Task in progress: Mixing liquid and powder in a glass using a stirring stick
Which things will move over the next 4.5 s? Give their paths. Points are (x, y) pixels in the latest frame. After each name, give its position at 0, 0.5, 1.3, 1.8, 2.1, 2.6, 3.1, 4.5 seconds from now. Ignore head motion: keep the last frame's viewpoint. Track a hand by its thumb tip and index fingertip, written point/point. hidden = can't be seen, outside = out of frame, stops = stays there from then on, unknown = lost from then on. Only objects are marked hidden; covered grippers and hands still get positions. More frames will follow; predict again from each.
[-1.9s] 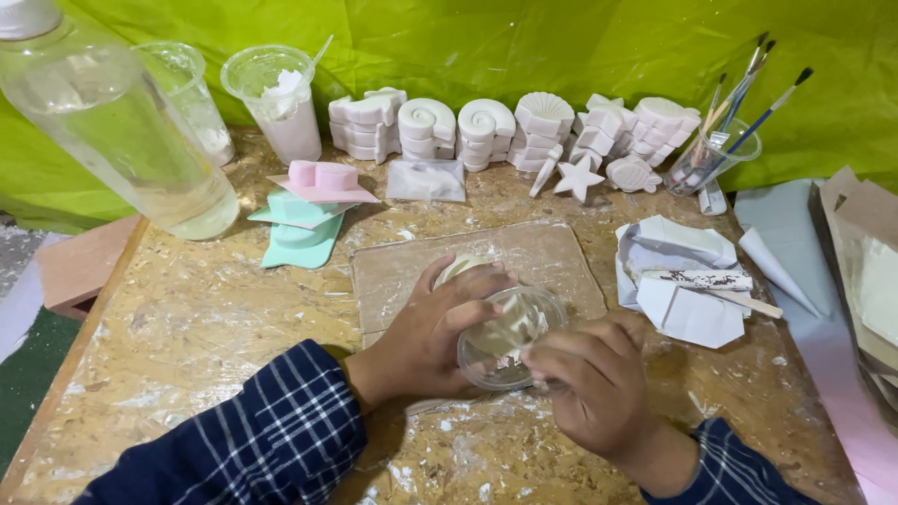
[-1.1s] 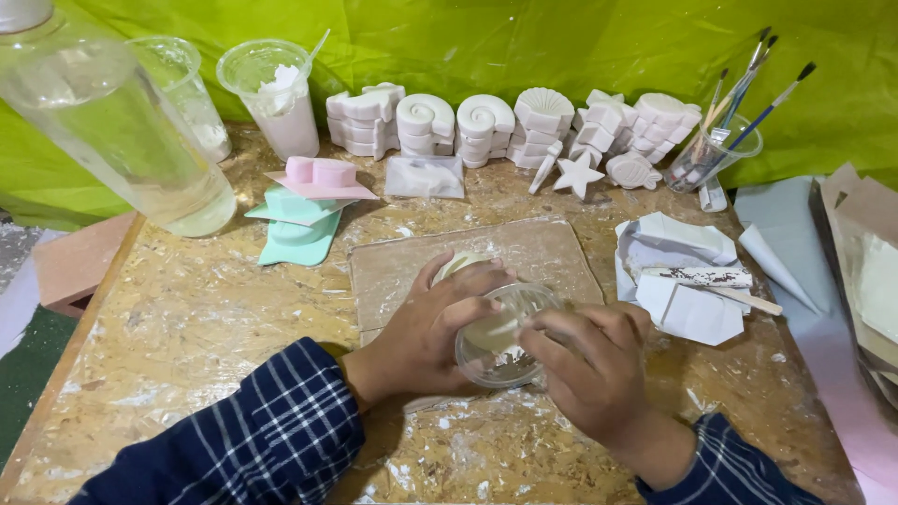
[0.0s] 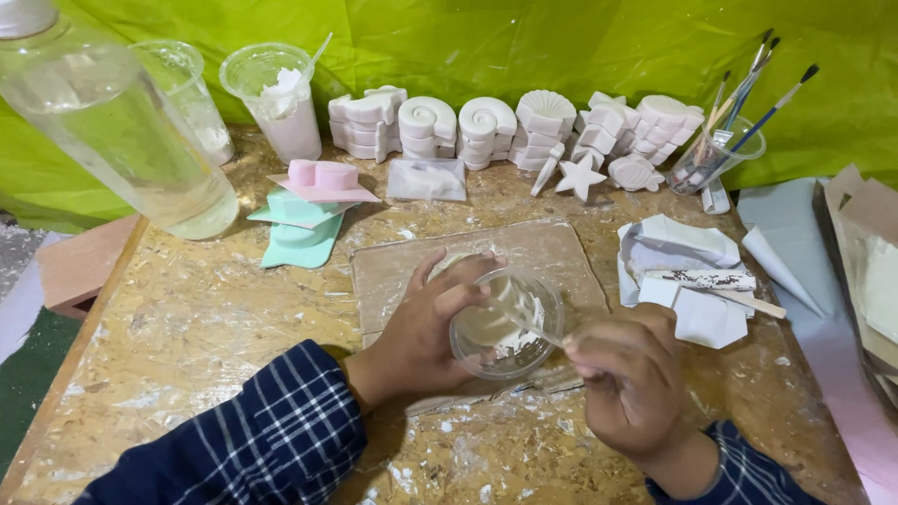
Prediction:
clear plastic stirring stick: (542, 332) (507, 351) (513, 337) (571, 302) (574, 304) (514, 334) (530, 347) (499, 339)
left hand: (501, 360)/(486, 293) (501, 359)/(487, 297) (503, 360)/(495, 308) (496, 354)/(484, 292) (496, 356)/(486, 294) (504, 360)/(491, 301) (503, 360)/(491, 302) (509, 370)/(491, 311)
right hand: (579, 359)/(576, 352) (521, 363)/(518, 368) (521, 351)/(515, 345) (603, 301)/(594, 292) (609, 304)/(603, 294) (542, 343)/(520, 346) (536, 357)/(534, 356) (528, 371)/(495, 359)

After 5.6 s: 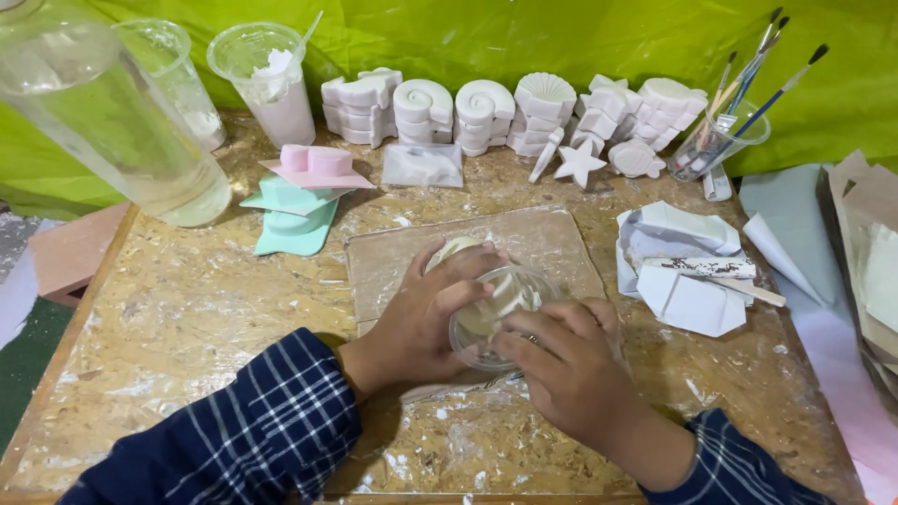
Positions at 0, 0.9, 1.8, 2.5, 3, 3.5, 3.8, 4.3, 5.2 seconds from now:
clear plastic stirring stick: (502, 323) (515, 318) (524, 311) (543, 319) (545, 325) (518, 324) (518, 331) (513, 316) (514, 325)
right hand: (530, 350)/(499, 343) (538, 330)/(521, 327) (539, 329)/(517, 327) (559, 330)/(556, 315) (559, 337)/(556, 327) (533, 336)/(526, 338) (545, 340)/(524, 343) (525, 331)/(512, 325) (551, 348)/(517, 342)

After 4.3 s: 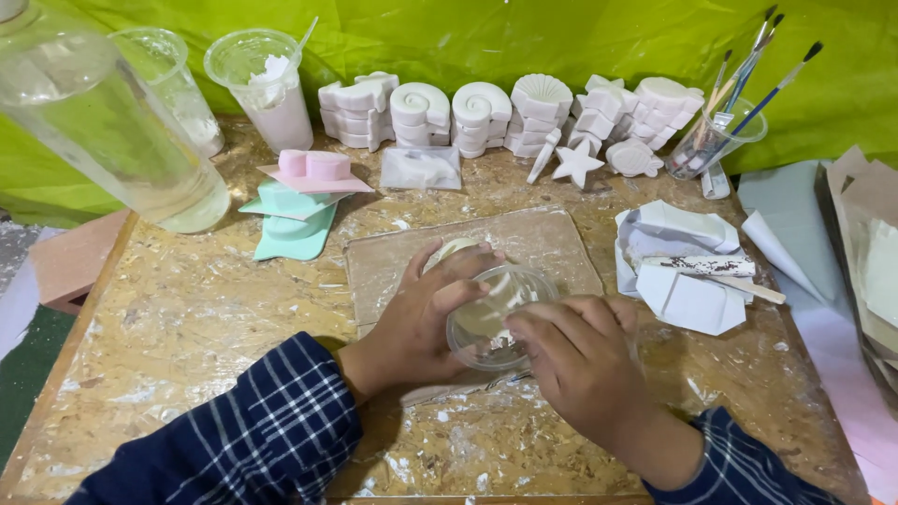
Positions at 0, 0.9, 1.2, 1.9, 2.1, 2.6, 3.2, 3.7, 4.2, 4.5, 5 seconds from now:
clear plastic cup with beige mixture: (501, 317) (503, 322) (505, 321) (500, 291) (498, 290) (504, 311) (503, 306) (496, 285) (506, 296) (507, 305) (510, 312)
clear plastic stirring stick: (512, 316) (513, 325) (520, 316) (568, 272) (577, 271) (510, 314) (521, 317) (525, 309) (546, 309) (510, 313) (508, 324)
left hand: (499, 350)/(484, 291) (498, 345)/(489, 299) (499, 347)/(491, 298) (497, 332)/(473, 261) (496, 331)/(471, 260) (497, 342)/(481, 282) (498, 338)/(484, 278) (494, 330)/(466, 256) (500, 333)/(482, 269) (501, 334)/(488, 276) (507, 343)/(493, 283)
right hand: (525, 331)/(511, 325) (551, 347)/(517, 342) (552, 325)/(519, 327) (619, 259)/(594, 260) (630, 268)/(608, 267) (534, 331)/(513, 329) (545, 330)/(528, 329) (568, 333)/(546, 341) (578, 318)/(561, 310) (534, 334)/(513, 327) (529, 342)/(507, 339)

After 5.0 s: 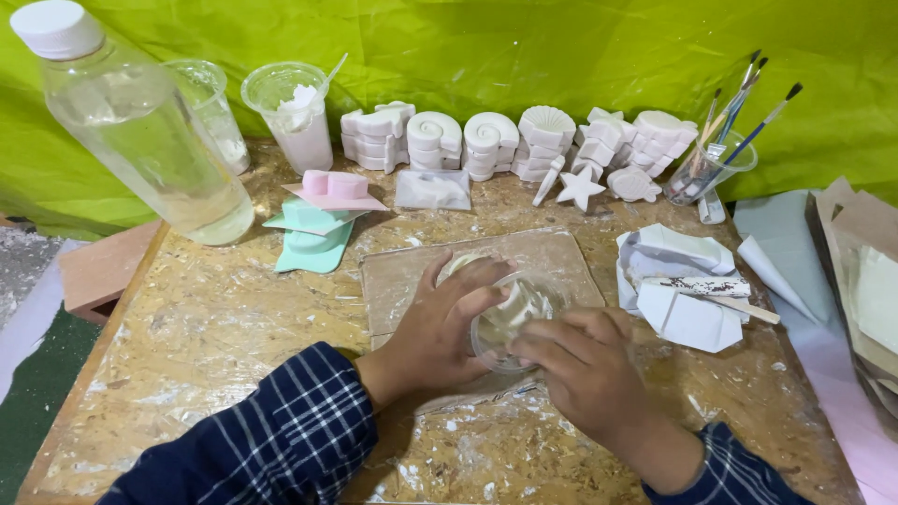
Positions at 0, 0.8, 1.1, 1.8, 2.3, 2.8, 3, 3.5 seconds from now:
clear plastic cup with beige mixture: (519, 323) (513, 321) (512, 320) (514, 319) (514, 320) (512, 317) (510, 316) (478, 257)
clear plastic stirring stick: (516, 335) (509, 334) (508, 333) (521, 338) (527, 328) (509, 329) (509, 336) (475, 231)
left hand: (516, 353)/(504, 295) (508, 346)/(500, 290) (507, 349)/(500, 291) (507, 346)/(499, 289) (503, 344)/(500, 290) (505, 344)/(501, 288) (509, 348)/(499, 288) (493, 309)/(448, 218)
right hand: (536, 353)/(515, 349) (537, 356)/(511, 343) (540, 353)/(511, 347) (552, 353)/(521, 356) (563, 339)/(533, 342) (545, 357)/(509, 343) (540, 354)/(520, 352) (555, 333)/(580, 283)

